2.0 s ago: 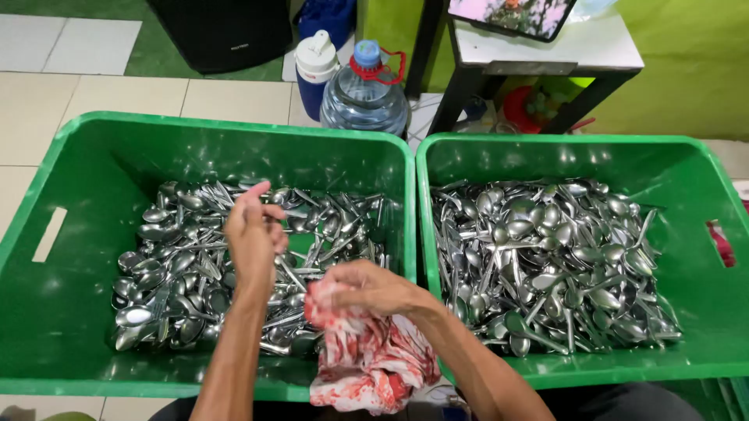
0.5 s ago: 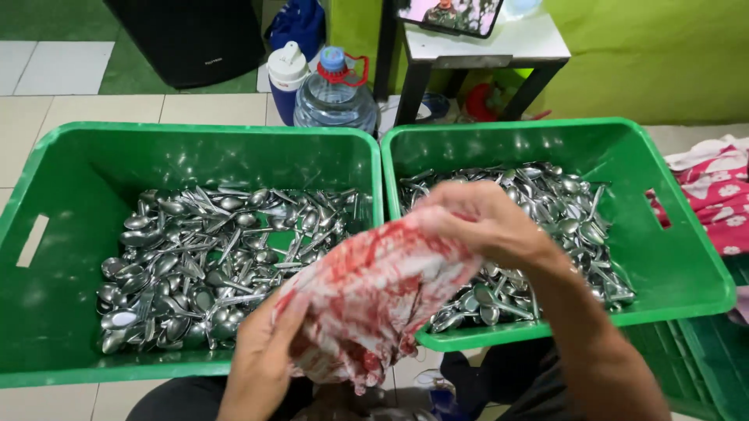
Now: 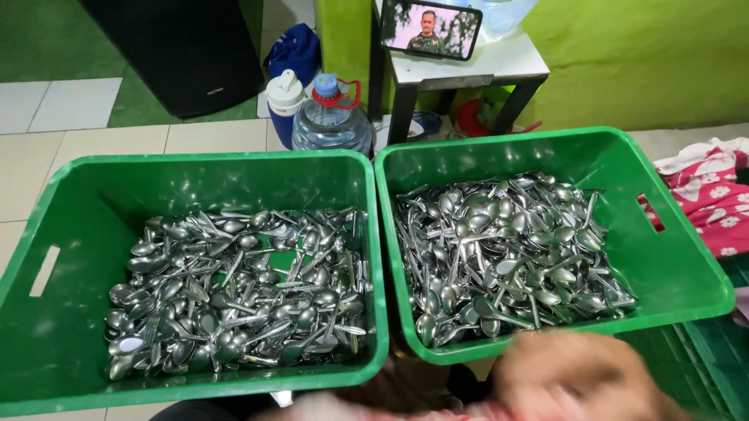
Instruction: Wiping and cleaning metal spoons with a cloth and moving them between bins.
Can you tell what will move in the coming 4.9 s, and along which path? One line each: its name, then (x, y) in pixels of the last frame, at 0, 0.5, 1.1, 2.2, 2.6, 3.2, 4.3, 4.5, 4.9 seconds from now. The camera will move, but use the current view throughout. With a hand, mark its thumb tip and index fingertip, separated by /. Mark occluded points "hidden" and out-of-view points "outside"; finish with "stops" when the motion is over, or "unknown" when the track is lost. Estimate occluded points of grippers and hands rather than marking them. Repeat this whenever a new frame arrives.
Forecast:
red and white cloth: (392, 403) (381, 330) (365, 310) (349, 309) (355, 314) (349, 319) (352, 329) (335, 340) (337, 338)
metal spoon: hidden hidden hidden hidden hidden hidden (230, 253) (244, 263) (251, 266)
left hand: (389, 365)/(319, 319) (366, 313)/(357, 277) (365, 318)/(336, 278) (279, 285)/(279, 290) (258, 253)/(257, 252) (236, 234)/(230, 229) (240, 262)/(238, 269) (238, 269)/(241, 275) (242, 266)/(245, 271)
right hand: outside/(538, 400) (380, 282)/(374, 279) (363, 280)/(351, 243) (334, 242)/(326, 232) (342, 243)/(335, 235) (335, 244)/(324, 243) (331, 239)/(334, 229) (279, 269)/(281, 246) (291, 259)/(296, 242)

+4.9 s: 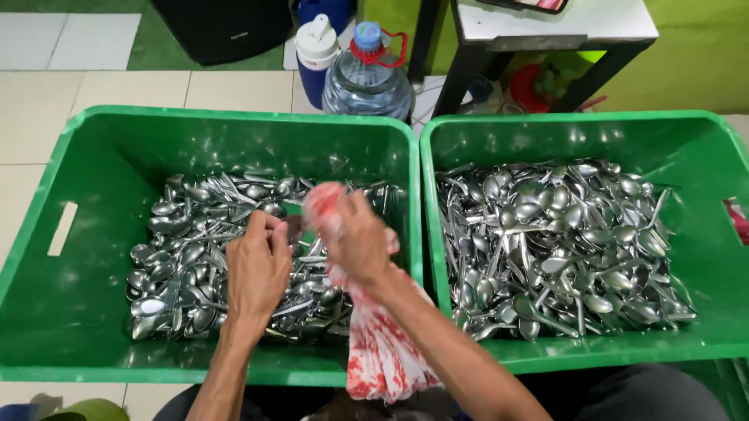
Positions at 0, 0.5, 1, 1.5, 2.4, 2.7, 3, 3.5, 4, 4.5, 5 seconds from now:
metal spoon: (290, 229) (287, 236) (288, 243) (275, 218) (282, 207) (280, 209) (297, 206) (324, 233) (327, 226) (320, 239) (333, 222)
left hand: (281, 230)/(284, 235) (237, 228)/(243, 227) (263, 232)/(267, 233) (249, 214)/(238, 214) (302, 210)/(326, 215) (290, 214)/(315, 218) (289, 223)/(307, 229) (317, 239)/(327, 263) (314, 247)/(329, 252) (317, 259)/(320, 265) (322, 247)/(326, 239)
right hand: (329, 223)/(335, 205) (341, 213)/(339, 218) (320, 260)/(318, 256) (326, 250)/(323, 245) (323, 240)/(322, 233) (319, 250)/(320, 240) (342, 217)/(349, 197) (333, 222)/(334, 214) (366, 199)/(367, 198) (329, 229)/(329, 226) (345, 206)/(343, 206)

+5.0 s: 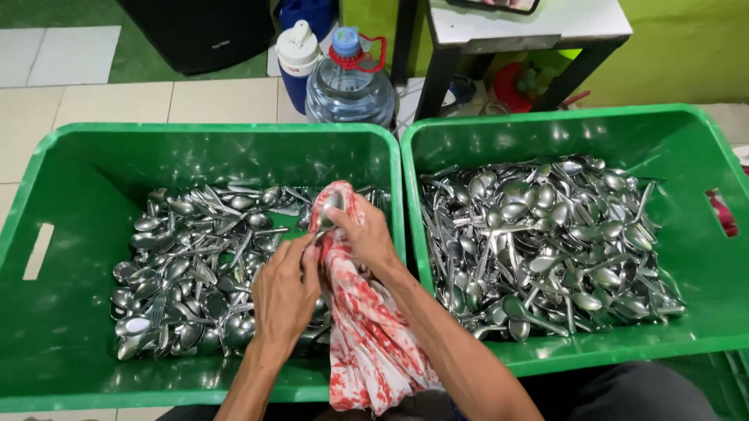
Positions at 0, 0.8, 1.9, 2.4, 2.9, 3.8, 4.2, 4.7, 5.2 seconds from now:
red and white cloth: (366, 310) (370, 324) (360, 306) (371, 347) (378, 351) (365, 355) (362, 355) (355, 316) (377, 307)
metal spoon: (322, 227) (309, 228) (271, 229) (232, 260) (394, 168) hidden hidden hidden hidden
metal spoon: hidden hidden hidden hidden hidden hidden (211, 228) (244, 192) (298, 213)
left hand: (311, 252)/(315, 244) (312, 249)/(313, 239) (258, 203)/(283, 199) (199, 218)/(204, 212) (325, 205)/(331, 205) (238, 243)/(251, 230) (204, 246)/(199, 250) (237, 235)/(249, 239) (284, 242)/(300, 248)
right hand: (334, 209)/(333, 210) (321, 225)/(321, 230) (326, 216)/(326, 219) (283, 318)/(258, 313) (304, 329)/(313, 328) (309, 323)/(296, 323) (307, 315)/(304, 319) (315, 250)/(313, 222) (360, 207)/(367, 202)

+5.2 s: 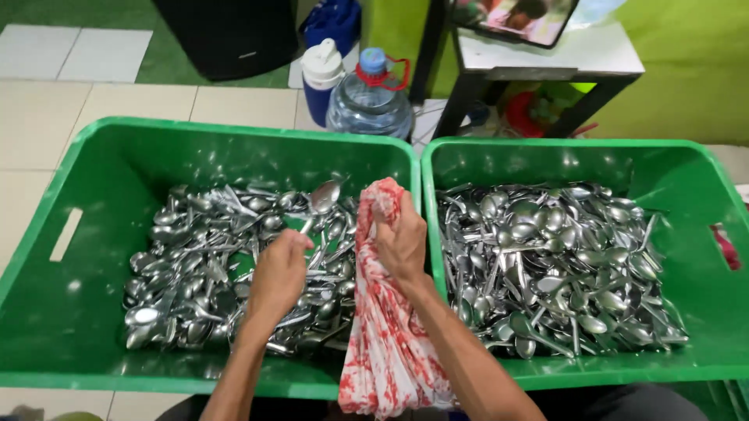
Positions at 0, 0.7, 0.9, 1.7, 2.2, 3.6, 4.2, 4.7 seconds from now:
red and white cloth: (384, 310) (374, 323) (374, 326) (377, 331) (378, 305) (357, 342) (366, 333) (368, 346)
metal spoon: (312, 215) (324, 244) (325, 244) (322, 249) (317, 215) (303, 245) (284, 224) (258, 249)
left hand: (298, 243)/(311, 249) (314, 256)/(325, 271) (314, 258)/(323, 272) (314, 264)/(319, 266) (307, 248)/(315, 255) (289, 214)/(313, 217) (265, 219)/(255, 211) (220, 212)/(225, 208)
right hand: (372, 213)/(379, 208) (351, 230)/(352, 224) (348, 226)/(348, 228) (342, 232)/(345, 238) (366, 205)/(364, 211) (311, 272)/(304, 271) (311, 249)/(314, 241) (296, 299)/(297, 291)

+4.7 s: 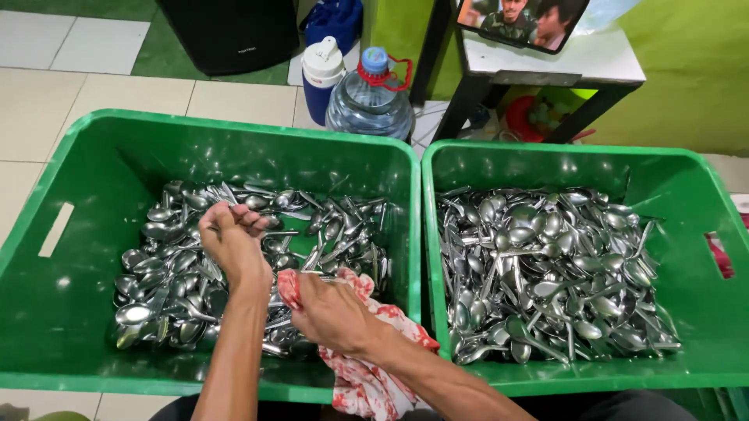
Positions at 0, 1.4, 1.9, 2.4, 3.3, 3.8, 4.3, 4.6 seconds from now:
red and white cloth: (369, 351) (377, 329) (365, 358) (375, 328) (368, 357) (370, 311) (371, 309) (382, 296)
metal spoon: (260, 248) (345, 299) (283, 259) (310, 212) (345, 190) hidden hidden hidden
left hand: (223, 209)/(227, 205) (326, 224)/(321, 194) (241, 201)/(264, 200) (297, 238)/(319, 239) (354, 231)/(367, 210) (340, 249)/(320, 235) (333, 256)/(335, 249) (345, 274)/(337, 283)
right hand: (297, 300)/(298, 292) (339, 223)/(321, 211) (296, 306)/(294, 306) (349, 241)/(347, 235) (330, 247)/(337, 251) (359, 219)/(352, 221) (359, 234)/(353, 230) (382, 211)/(360, 221)

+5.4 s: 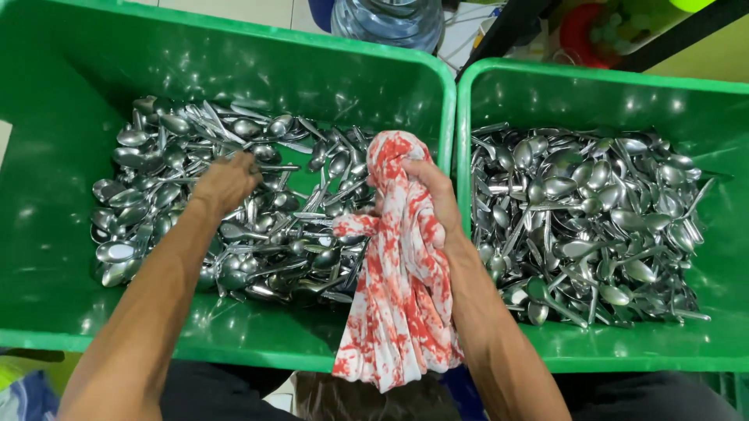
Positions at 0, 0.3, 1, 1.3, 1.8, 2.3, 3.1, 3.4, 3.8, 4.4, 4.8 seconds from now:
red and white cloth: (396, 267) (396, 266) (391, 273) (391, 280) (391, 311) (396, 293) (392, 294) (395, 286) (403, 278) (394, 304) (394, 302)
metal spoon: hidden hidden (260, 180) (294, 149) (332, 188) (342, 197) (338, 208) (336, 199) (345, 203) (336, 204) (331, 205)
left hand: (238, 186)/(249, 180) (233, 189)/(237, 186) (272, 192)/(268, 206) (275, 189)/(291, 200) (309, 207)/(317, 231) (318, 222)/(322, 241) (320, 231)/(314, 236) (314, 226)/(314, 245) (305, 237)/(306, 263) (320, 217)/(333, 229) (316, 220)/(324, 229)
right hand: (400, 159)/(385, 172) (395, 169)/(387, 159) (381, 164)/(376, 164) (367, 174)/(371, 173) (360, 187)/(363, 189) (393, 172)/(390, 170) (384, 184)/(373, 174) (379, 170)/(372, 168) (396, 159)/(396, 147) (356, 193)/(353, 187) (363, 194)/(364, 191)

